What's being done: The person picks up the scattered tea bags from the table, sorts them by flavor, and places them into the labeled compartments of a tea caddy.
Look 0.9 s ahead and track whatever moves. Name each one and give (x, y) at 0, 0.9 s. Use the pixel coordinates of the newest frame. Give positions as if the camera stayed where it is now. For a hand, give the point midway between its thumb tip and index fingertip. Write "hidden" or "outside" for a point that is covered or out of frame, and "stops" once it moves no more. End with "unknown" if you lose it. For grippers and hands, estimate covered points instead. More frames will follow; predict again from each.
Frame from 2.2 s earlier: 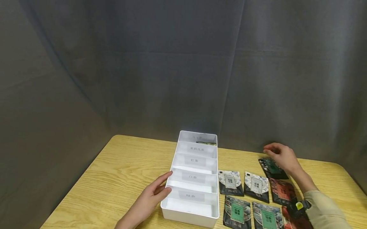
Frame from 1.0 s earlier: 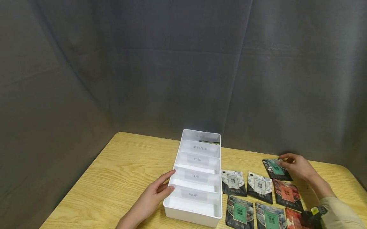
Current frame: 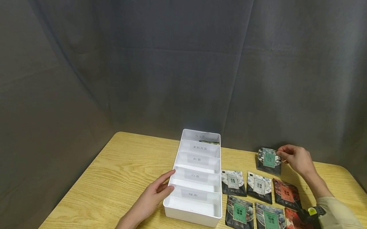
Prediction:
dark floral tea bag with teal label: (269, 161) (248, 146)
right hand: (273, 150) (254, 137)

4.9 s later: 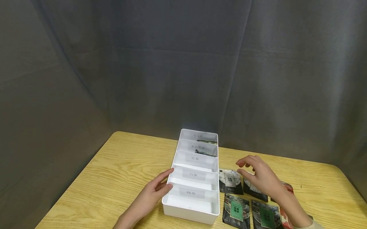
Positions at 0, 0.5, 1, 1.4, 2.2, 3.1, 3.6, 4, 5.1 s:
red and black tea bag: (288, 188) (288, 188) (288, 188) (288, 188) (288, 188) (288, 188) (281, 192) (283, 192) (283, 178)
right hand: (234, 165) (252, 173) (268, 179) (280, 180) (283, 182) (281, 181) (280, 181) (285, 183) (289, 168)

